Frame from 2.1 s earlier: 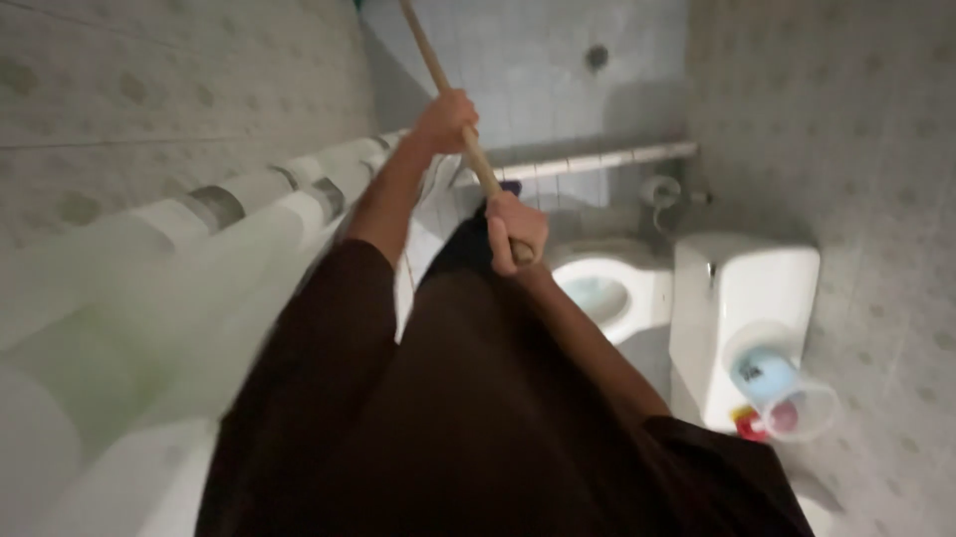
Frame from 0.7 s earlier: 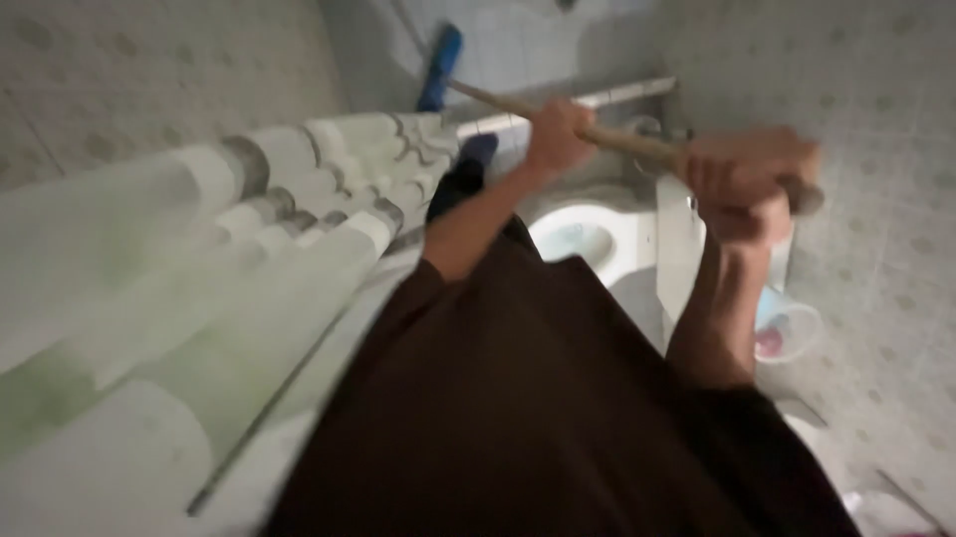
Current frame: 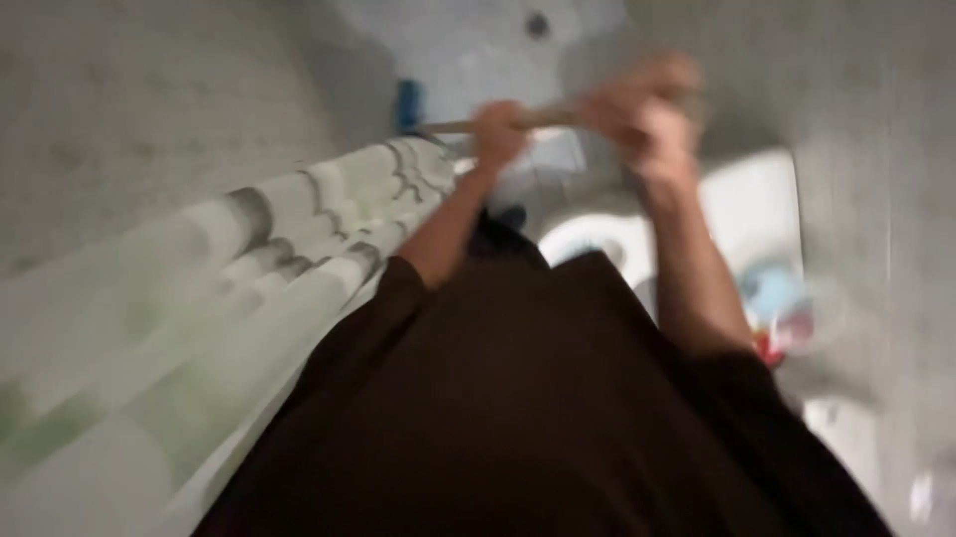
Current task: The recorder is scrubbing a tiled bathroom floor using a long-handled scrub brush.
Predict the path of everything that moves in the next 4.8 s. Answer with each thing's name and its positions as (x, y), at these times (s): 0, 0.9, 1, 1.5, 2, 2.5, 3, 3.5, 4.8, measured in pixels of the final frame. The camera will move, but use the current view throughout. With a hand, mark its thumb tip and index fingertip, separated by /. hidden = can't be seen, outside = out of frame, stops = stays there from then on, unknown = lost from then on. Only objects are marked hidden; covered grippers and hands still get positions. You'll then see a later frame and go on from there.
long-handled blue scrub brush: (475, 125) (630, 168) (617, 177) (639, 171) (646, 188) (659, 186) (645, 168) (643, 148) (755, 152)
left hand: (528, 127)/(523, 120) (633, 225)/(632, 226) (632, 228)/(631, 227) (641, 223)/(637, 219) (639, 254)/(636, 247) (634, 244)/(634, 235) (622, 221)/(618, 211) (632, 202)/(622, 193) (759, 164)/(748, 159)
right hand: (613, 135)/(605, 146) (819, 317)/(775, 344) (818, 321)/(770, 349) (773, 324)/(728, 347) (734, 332)/(697, 342) (769, 349)/(720, 358) (715, 325)/(682, 333) (717, 310)/(694, 324) outside

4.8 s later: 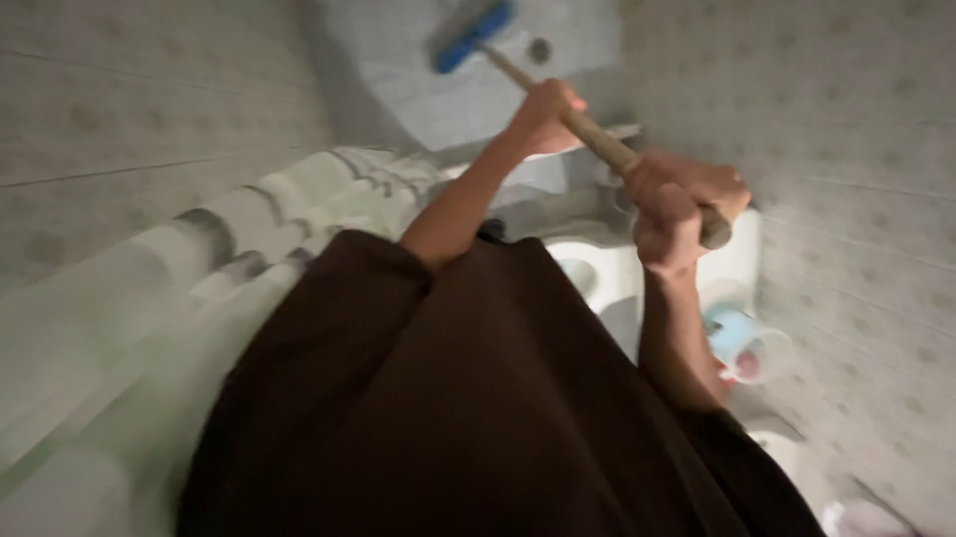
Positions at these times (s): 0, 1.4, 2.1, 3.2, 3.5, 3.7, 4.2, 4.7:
long-handled blue scrub brush: (532, 88) (428, 138) (464, 91) outside (339, 31) (407, 25) (425, 56) (457, 60)
left hand: (580, 134)/(571, 127) (500, 153)/(489, 160) (542, 125)/(524, 130) (470, 76)/(461, 75) (427, 99)/(419, 92) (487, 107)/(469, 110) (476, 144)/(461, 139) (474, 151)/(467, 141)
right hand: (657, 184)/(648, 215) (570, 194)/(586, 217) (620, 184)/(623, 214) (500, 38)/(502, 70) (439, 48)/(450, 81) (471, 73)/(469, 100) (466, 161)/(456, 189) (423, 188)/(408, 207)

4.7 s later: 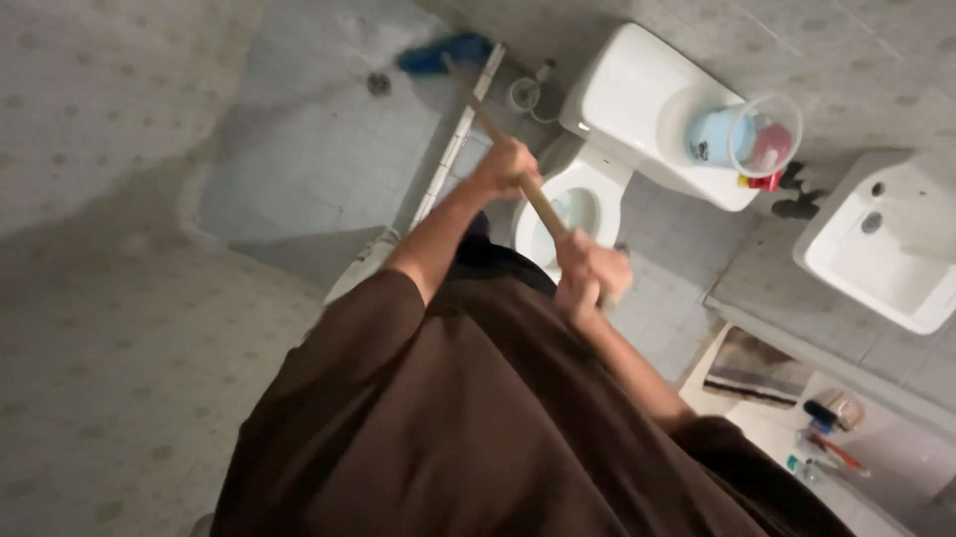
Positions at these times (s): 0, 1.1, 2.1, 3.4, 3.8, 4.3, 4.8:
long-handled blue scrub brush: (497, 137) (445, 128) (437, 103) (436, 220) (431, 208) (394, 233) (391, 211)
left hand: (540, 184)/(528, 181) (493, 173)/(480, 170) (478, 136)/(470, 133) (486, 195)/(482, 196) (508, 167)/(500, 180) (466, 190)/(457, 194) (455, 196)/(447, 202)
right hand: (582, 258)/(577, 279) (547, 230)/(547, 255) (551, 170)/(550, 175) (564, 172)/(578, 179) (524, 230)/(531, 240) (509, 241)/(510, 239) (515, 224)/(515, 237)

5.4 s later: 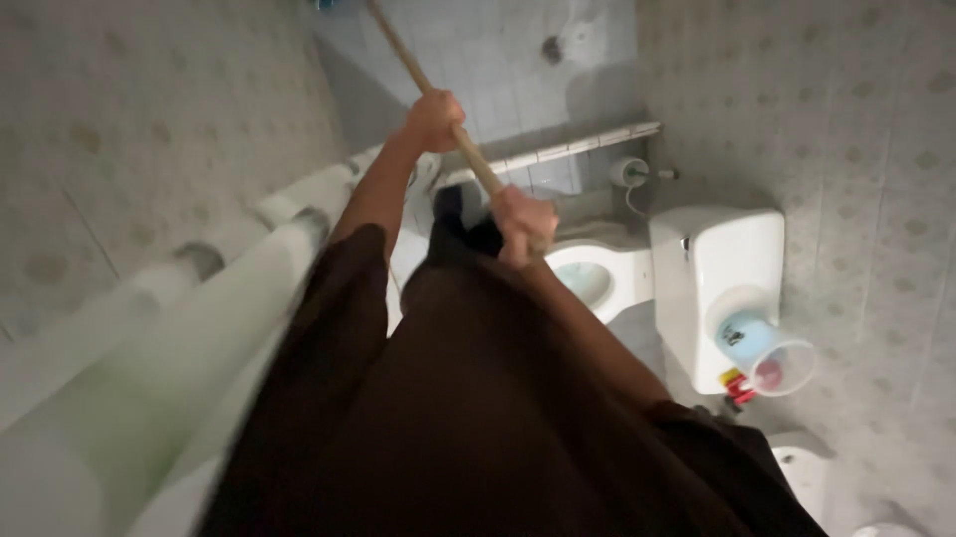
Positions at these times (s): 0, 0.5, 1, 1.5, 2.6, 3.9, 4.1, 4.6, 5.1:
long-handled blue scrub brush: (427, 90) (505, 162) (449, 116) (566, 110) (542, 114) (500, 110) (499, 116) (488, 118) (399, 93)
left hand: (468, 150)/(457, 144) (575, 187)/(556, 196) (507, 144)/(496, 144) (604, 153)/(593, 152) (585, 161)/(566, 164) (534, 166)/(521, 160) (538, 170)/(519, 166) (525, 165)/(518, 159) (431, 136)/(424, 132)
right hand: (507, 222)/(505, 218) (614, 223)/(612, 238) (590, 174)/(583, 182) (650, 216)/(643, 229) (596, 229)/(600, 252) (586, 207)/(577, 235) (603, 199)/(591, 238) (565, 206)/(574, 238) (464, 192)/(472, 217)

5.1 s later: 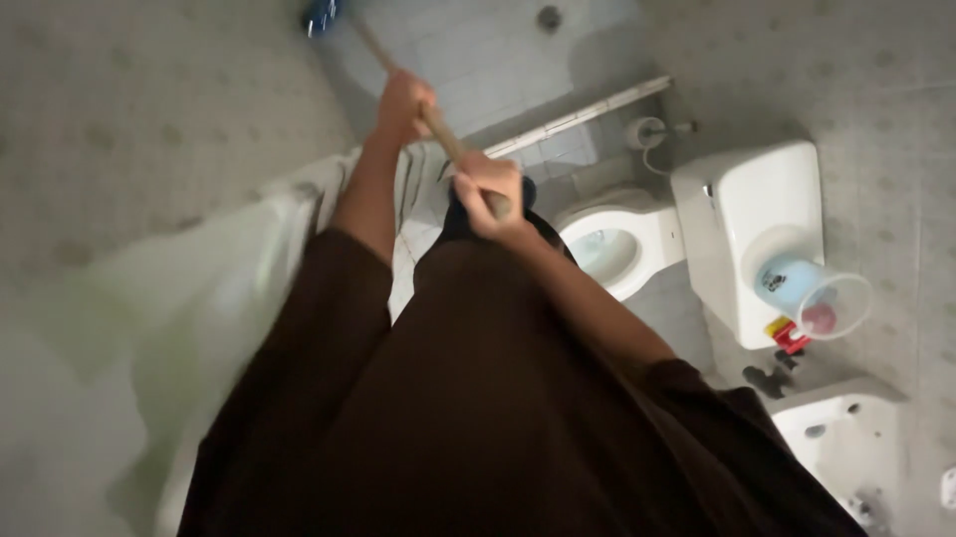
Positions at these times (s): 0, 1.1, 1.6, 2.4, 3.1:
long-handled blue scrub brush: (394, 73) (453, 107) (468, 126) (485, 116) (596, 123)
left hand: (435, 116)/(428, 112) (509, 162)/(486, 158) (526, 159)/(503, 163) (557, 133)/(539, 151) (628, 110)/(610, 124)
right hand: (464, 173)/(475, 198) (482, 208)/(481, 239) (505, 232)/(510, 250) (555, 187)/(551, 194) (604, 170)/(587, 146)

